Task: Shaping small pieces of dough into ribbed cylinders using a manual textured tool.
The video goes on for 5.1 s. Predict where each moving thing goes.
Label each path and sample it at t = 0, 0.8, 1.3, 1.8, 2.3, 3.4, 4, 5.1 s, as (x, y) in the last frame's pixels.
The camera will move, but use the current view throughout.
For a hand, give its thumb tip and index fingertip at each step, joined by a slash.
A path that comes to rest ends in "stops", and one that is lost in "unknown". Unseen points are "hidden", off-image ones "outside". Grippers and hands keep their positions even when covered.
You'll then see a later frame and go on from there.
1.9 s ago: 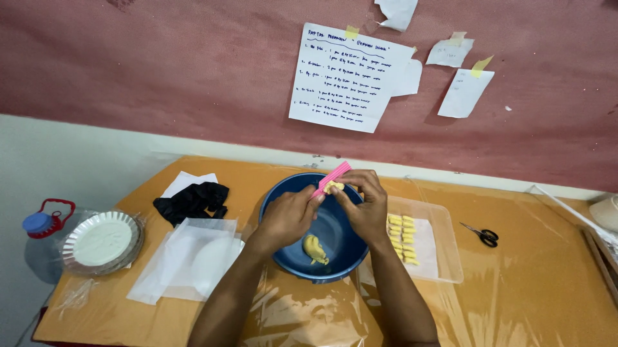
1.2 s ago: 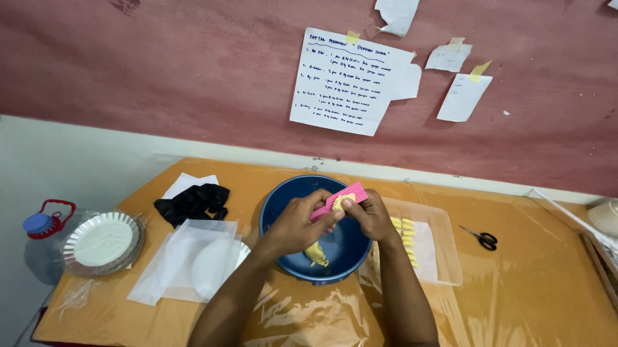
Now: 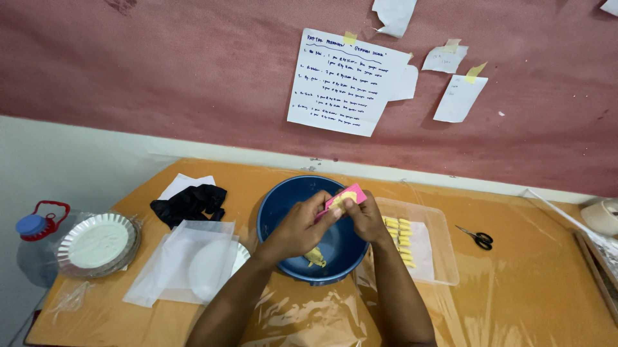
pink ribbed paddle tool: (343, 199) (348, 199) (346, 196) (345, 194) (339, 188) (334, 181) (344, 192) (338, 196)
small yellow dough piece: (344, 200) (350, 200) (346, 197) (345, 195) (340, 189) (336, 184) (343, 194) (338, 197)
left hand: (335, 212)/(332, 216) (326, 212)/(331, 210) (326, 210)/(330, 209) (324, 209)/(328, 206) (315, 210)/(321, 204) (313, 206)/(321, 197) (323, 214)/(327, 208) (330, 200)/(331, 199)
right hand: (344, 195)/(338, 213) (351, 192)/(343, 212) (357, 194)/(336, 205) (366, 200)/(342, 196) (325, 205)/(334, 192) (326, 193)/(346, 170) (347, 191)/(342, 196) (340, 196)/(336, 203)

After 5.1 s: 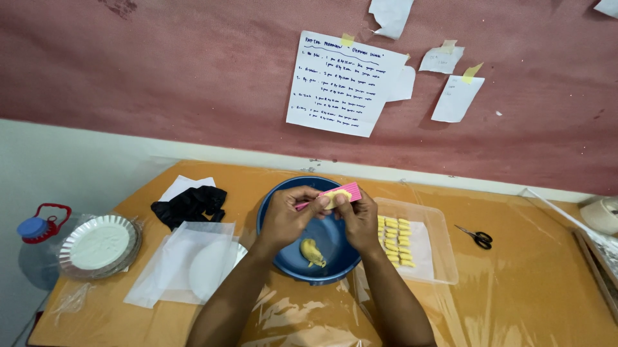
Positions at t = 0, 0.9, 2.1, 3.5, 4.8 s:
pink ribbed paddle tool: (336, 196) (353, 190) (313, 183) (310, 183) (307, 184)
small yellow dough piece: (336, 197) (352, 191) (314, 184) (312, 185) (309, 185)
left hand: (328, 199)/(329, 198) (327, 202)/(332, 208) (326, 204)/(318, 181) stops
right hand: (338, 195)/(335, 203) (341, 192)/(337, 209) (322, 212)/(321, 222) stops

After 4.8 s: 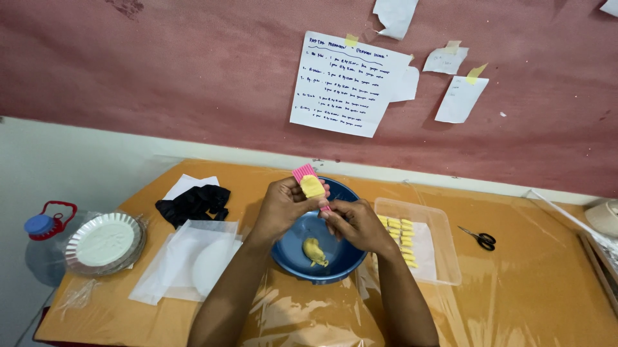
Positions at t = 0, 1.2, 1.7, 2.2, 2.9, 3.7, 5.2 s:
left hand: (328, 201)/(323, 184) (328, 197)/(324, 182) (321, 195)/(314, 178) (318, 197)/(317, 180) (316, 195)/(316, 181) (324, 202)/(315, 178) (321, 189)/(320, 179)
right hand: (326, 212)/(322, 220) (326, 212)/(323, 221) (334, 204)/(334, 176) (341, 203)/(329, 184) (338, 205)/(331, 176) (335, 203)/(325, 190) (328, 205)/(318, 203)

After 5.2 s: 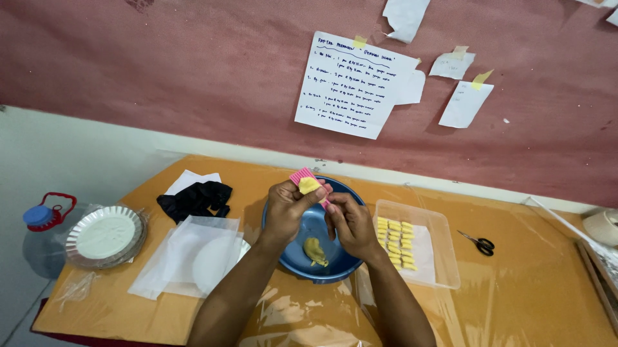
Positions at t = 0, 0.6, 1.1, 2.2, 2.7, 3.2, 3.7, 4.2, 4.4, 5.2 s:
pink ribbed paddle tool: (310, 186) (311, 185) (309, 186) (310, 187) (316, 185) (310, 188) (327, 172) (328, 195) (336, 201) (349, 200)
small yellow dough piece: (310, 186) (312, 185) (309, 186) (309, 187) (316, 185) (310, 188) (327, 170) (329, 195) (337, 201) (352, 199)
left hand: (327, 190)/(325, 179) (327, 189)/(320, 177) (322, 186)/(317, 178) (325, 188)/(317, 178) (324, 195)/(317, 182) (311, 188)/(311, 184) (329, 192)/(329, 183) (313, 204)/(320, 197) (319, 209)/(327, 207) (335, 205)/(342, 203)
right hand: (332, 206)/(323, 204) (333, 204)/(325, 202) (333, 206)/(323, 202) (334, 207)/(324, 203) (339, 204)/(331, 199) (329, 215)/(324, 205) (326, 192)/(325, 191) (347, 184)/(339, 178) (334, 197)/(336, 198) (352, 186)/(350, 204)

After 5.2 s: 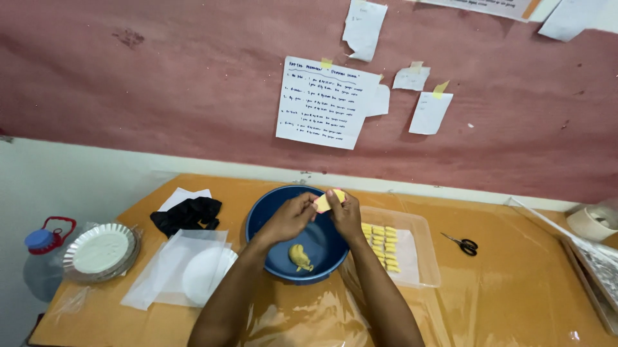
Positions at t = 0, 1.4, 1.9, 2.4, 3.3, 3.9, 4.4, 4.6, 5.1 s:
pink ribbed paddle tool: (327, 201) (304, 196) (303, 201) (305, 202) (304, 202) (307, 202) (286, 186) stops
small yellow dough piece: (329, 200) (306, 195) (305, 201) (307, 202) (306, 202) (309, 202) (289, 185) stops
left hand: (314, 207)/(321, 205) (291, 200)/(297, 198) (287, 206)/(293, 204) (291, 205)/(297, 203) (289, 205)/(295, 203) (291, 202)/(298, 203) (275, 189)/(283, 189) (275, 193)/(280, 191) (276, 195)/(284, 188)
right hand: (329, 189)/(329, 206) (317, 184)/(313, 204) (315, 191)/(317, 203) (324, 186)/(319, 204) (324, 187)/(322, 206) (328, 189)/(323, 207) (313, 196)/(320, 197) (307, 208)/(311, 205) (310, 214)/(308, 208)

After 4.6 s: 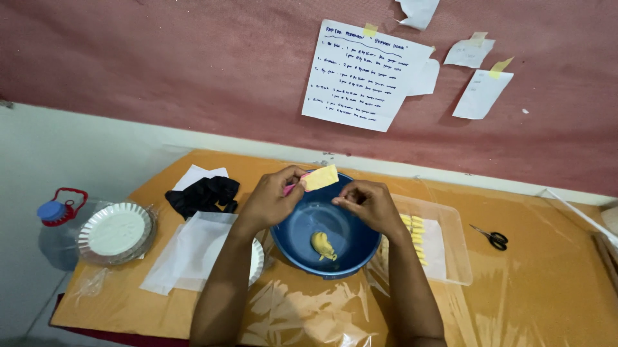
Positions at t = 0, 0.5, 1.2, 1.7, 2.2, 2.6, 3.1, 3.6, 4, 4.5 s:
pink ribbed paddle tool: (318, 178) (318, 180) (328, 201) (331, 204) (331, 206) (332, 208) (333, 207) (332, 208) (331, 213) (330, 216)
small yellow dough piece: (321, 177) (321, 179) (331, 201) (333, 203) (334, 206) (335, 209) (336, 208) (335, 210) (334, 214) (334, 218)
left hand: (305, 184)/(309, 181) (305, 186)/(313, 178) (317, 210)/(324, 198) (319, 216)/(326, 199) (319, 219)/(325, 205) (320, 220)/(327, 209) (317, 220)/(326, 209) (319, 220)/(327, 210) (319, 225)/(320, 220) (316, 228)/(319, 225)
right hand: (336, 200)/(341, 197) (340, 207)/(338, 200) (338, 212)/(336, 176) (338, 211)/(337, 190) (335, 219)/(337, 187) (332, 216)/(329, 198) (332, 218)/(332, 183) (338, 216)/(333, 196) (338, 219)/(333, 202) (334, 221)/(327, 207)

